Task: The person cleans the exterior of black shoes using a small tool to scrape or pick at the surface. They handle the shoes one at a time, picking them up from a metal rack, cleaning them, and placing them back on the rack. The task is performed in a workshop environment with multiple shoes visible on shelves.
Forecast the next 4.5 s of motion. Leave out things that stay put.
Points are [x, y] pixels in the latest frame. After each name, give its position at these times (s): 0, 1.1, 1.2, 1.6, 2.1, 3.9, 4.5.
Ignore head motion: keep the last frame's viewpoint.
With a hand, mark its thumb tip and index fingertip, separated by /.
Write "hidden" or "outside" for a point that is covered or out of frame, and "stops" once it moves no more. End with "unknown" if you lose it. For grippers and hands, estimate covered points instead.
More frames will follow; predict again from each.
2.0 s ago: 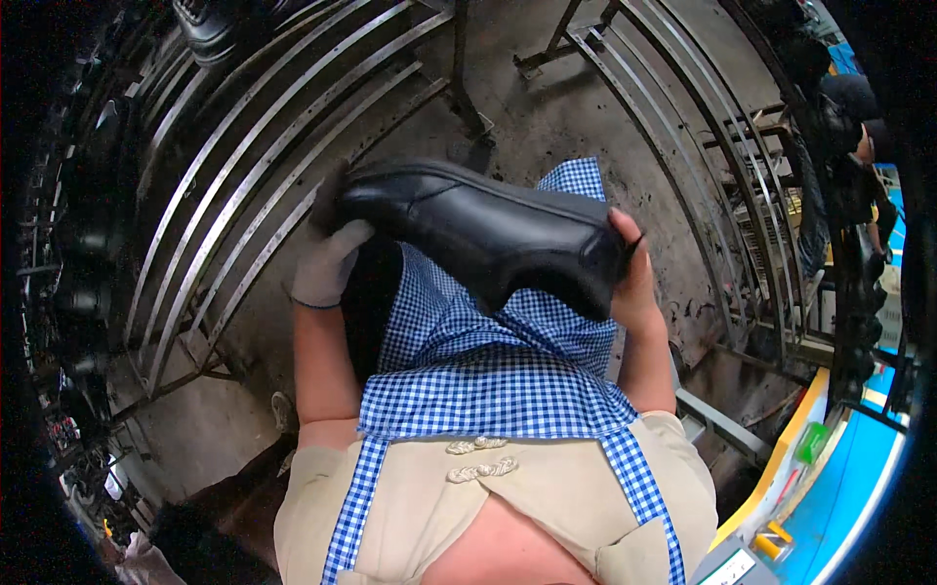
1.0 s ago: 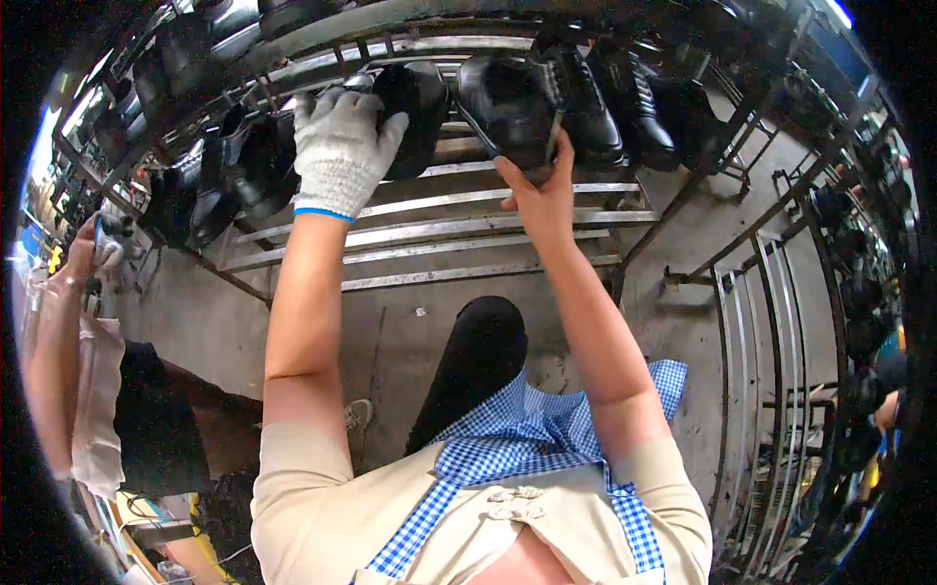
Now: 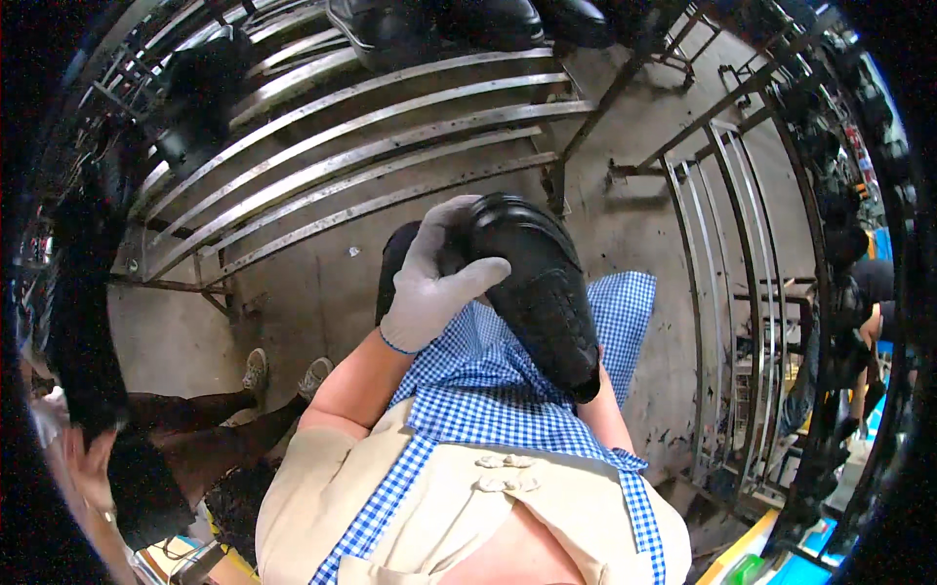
black leather lace-up shoe: [539, 290] [576, 289] [585, 280] [563, 271] [497, 189] hidden hidden
black leather lace-up shoe: [202, 95] [202, 95] [202, 95] [202, 95] [202, 95] [406, 293] [567, 240]
small metal scraping knife: hidden [686, 328] [682, 308] [665, 295] hidden [512, 182] [615, 264]
left hand: [501, 269]/[479, 204] [465, 234]/[482, 222] [464, 231]/[484, 229] [447, 225]/[454, 242] [303, 212]/[271, 170] [409, 298]/[407, 269] [580, 259]/[600, 261]
right hand: [593, 321]/[548, 305] [614, 377]/[665, 292] [617, 356]/[657, 287] [629, 324]/[635, 290] [592, 274]/[606, 221] [468, 235]/[473, 217] [623, 308]/[628, 274]

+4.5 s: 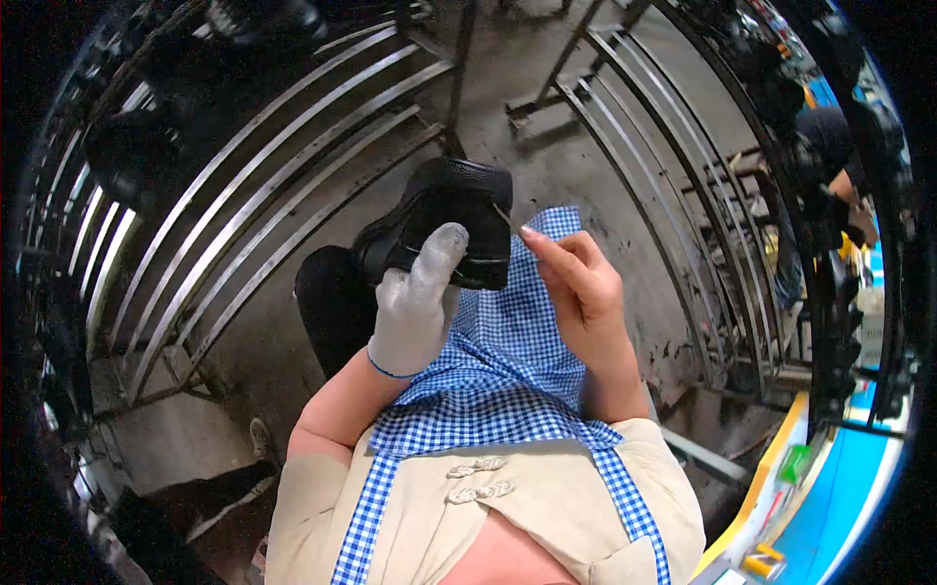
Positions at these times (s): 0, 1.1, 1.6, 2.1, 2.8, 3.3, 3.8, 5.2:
black leather lace-up shoe: [442, 222] [498, 248] [495, 247] [520, 265] [496, 223] [484, 283] [467, 306] [215, 334]
small metal scraping knife: [511, 224] [540, 246] [534, 241] [562, 239] [593, 240] [611, 240] [574, 250] hidden
left hand: [455, 242]/[487, 231] [469, 242]/[503, 240] [474, 244]/[502, 243] [499, 279]/[513, 255] [496, 302]/[488, 250] [495, 253]/[486, 179] [487, 260]/[480, 207] [121, 335]/[142, 288]
right hand: [543, 267]/[528, 230] [583, 278]/[563, 248] [580, 292]/[550, 247] [568, 263]/[566, 227] [575, 291]/[512, 274] [569, 261]/[572, 240] [551, 257]/[543, 246] [391, 293]/[374, 246]

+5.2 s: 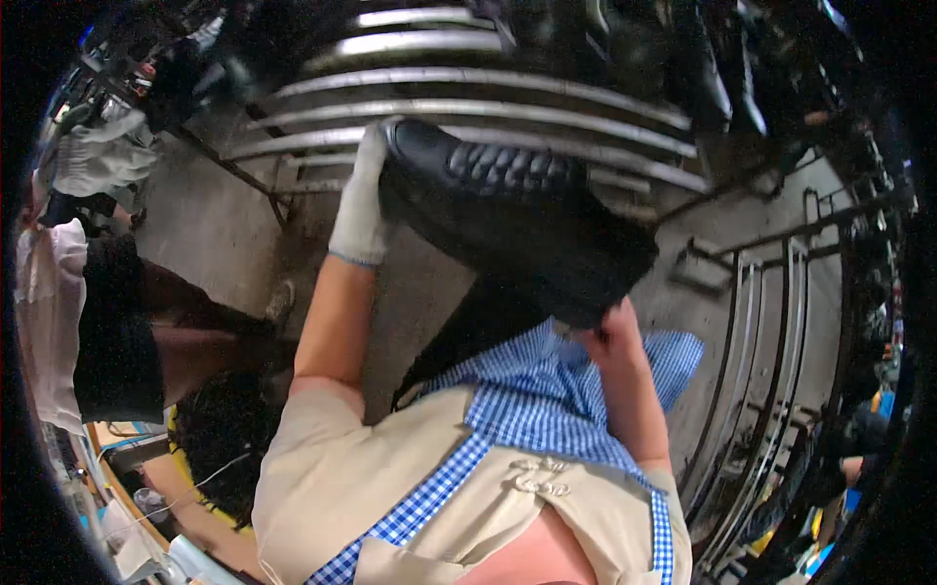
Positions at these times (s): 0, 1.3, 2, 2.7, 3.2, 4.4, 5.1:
black leather lace-up shoe: [515, 219] outside outside outside hidden hidden hidden
wheeled metal shoe rack: [447, 73] [478, 74] [495, 71] [413, 62] [392, 43] hidden hidden
left hand: [367, 120]/[404, 113] [532, 158]/[514, 145] [481, 159]/[462, 149] [392, 180]/[371, 169] [391, 243]/[375, 222] [689, 355]/[699, 343] [709, 426]/[716, 418]
right hand: [579, 305]/[583, 265] [688, 395]/[682, 389] [739, 245]/[736, 232] [678, 180]/[676, 165] [607, 195]/[593, 170] [704, 400]/[693, 392] [688, 468]/[678, 461]

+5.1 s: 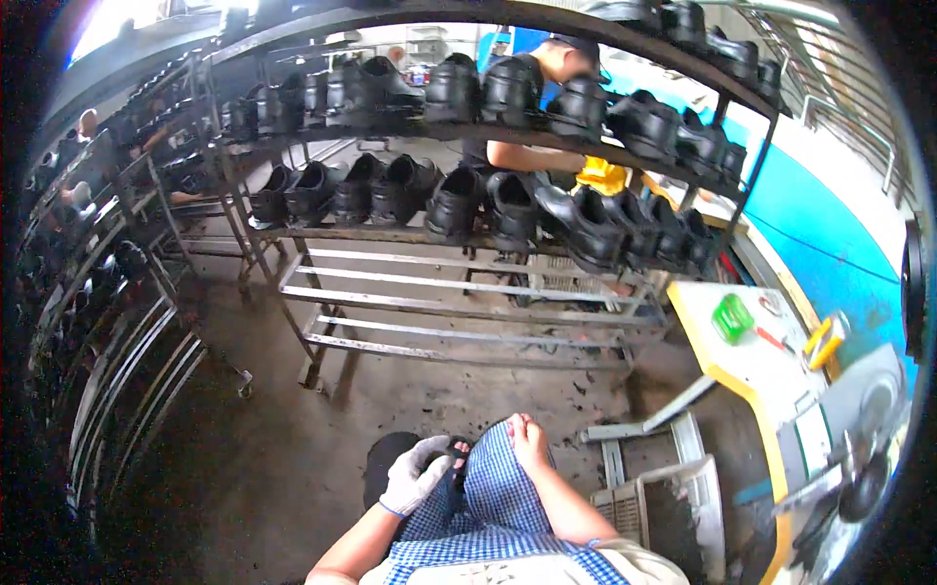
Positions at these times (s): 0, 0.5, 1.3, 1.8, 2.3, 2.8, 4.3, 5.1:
black shoe with untrimmed sole: [243, 114] [243, 114] [243, 114] [243, 114] [243, 114] [243, 114] [375, 299] [362, 319]
left hand: [448, 462]/[443, 442] [370, 528]/[358, 509] outside outside [286, 490]/[271, 477] [265, 172]/[244, 154] [372, 317]/[398, 307] [424, 356]/[423, 345]
right hand: [516, 417]/[510, 426] [476, 362]/[471, 374] [392, 386]/[403, 394] [398, 385]/[408, 389] [413, 409]/[415, 410] [461, 394]/[465, 396] [410, 327]/[411, 301] [419, 335]/[430, 321]

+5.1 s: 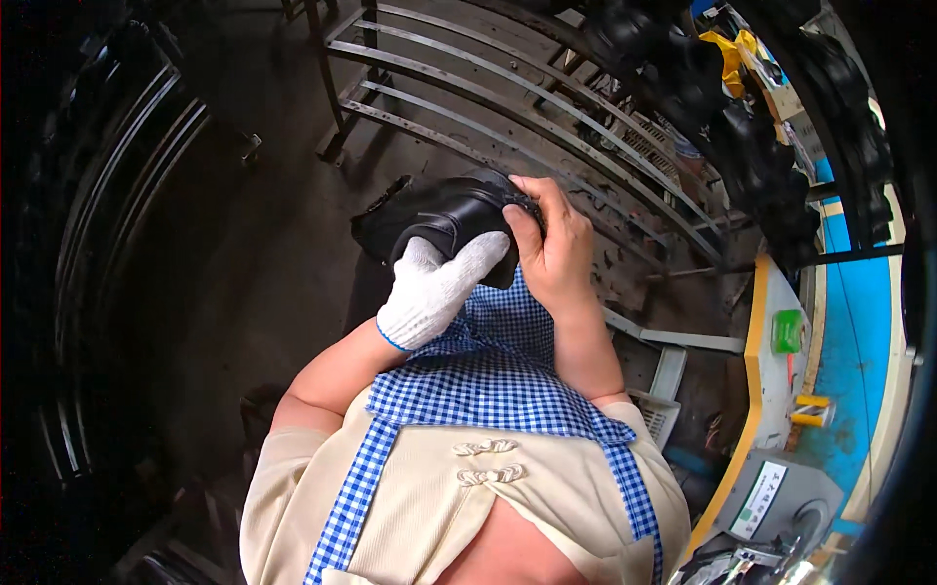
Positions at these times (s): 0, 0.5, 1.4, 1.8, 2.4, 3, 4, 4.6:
small metal scraping knife: hidden hidden [515, 202] [482, 246] hidden hidden [477, 284] hidden
black shoe with untrimmed sole: [447, 222] [445, 202] [417, 160] [368, 152] [406, 143] [436, 148] [436, 273] [448, 228]
left hand: [497, 241]/[494, 215] [491, 224]/[492, 208] [483, 214]/[465, 199] [441, 164]/[413, 177] [443, 190]/[441, 178] [403, 152]/[343, 99] [484, 275]/[489, 224] [462, 218]/[464, 175]
right hand: [498, 206]/[517, 184] [531, 210]/[563, 187] [491, 221]/[494, 260] [463, 291]/[486, 334] [578, 219]/[561, 218] [493, 268]/[468, 238] [522, 262]/[526, 251] [513, 256]/[524, 212]

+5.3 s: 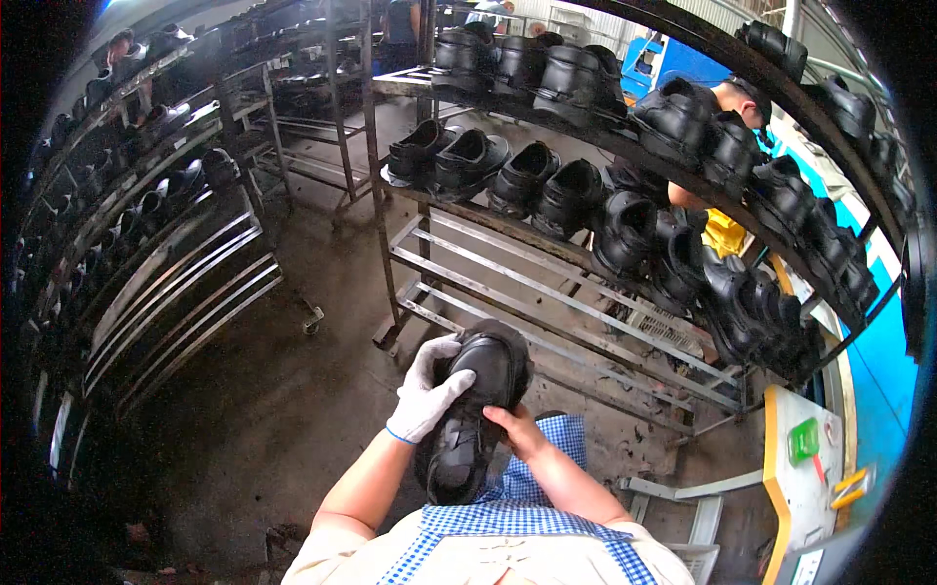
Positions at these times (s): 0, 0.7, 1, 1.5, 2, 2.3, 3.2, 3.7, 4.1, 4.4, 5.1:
small metal scraping knife: hidden [519, 371] [539, 412] [540, 415] [538, 413] [536, 414] [540, 417] [533, 415] [537, 419] [539, 422] [546, 430]
black shoe with untrimmed sole: [471, 409] [412, 318] [330, 129] [402, 51] stops
left hand: [471, 379]/[455, 345] [356, 400]/[381, 378] [281, 197]/[293, 184] [393, 54]/[360, 59] [458, 185]/[453, 161] [531, 212]/[540, 169] [451, 176]/[447, 141] [438, 192]/[432, 150] [466, 342]/[466, 315] [432, 347]/[432, 327] [407, 171]/[404, 148]
right hand: [488, 405]/[479, 394] [499, 393]/[508, 359] [527, 418]/[538, 407] [530, 415]/[536, 417] [531, 411]/[535, 412] [529, 411]/[534, 413] [531, 419]/[536, 421] [531, 417]/[534, 420] [624, 383]/[608, 382] [601, 397]/[593, 398] [541, 430]/[545, 437]

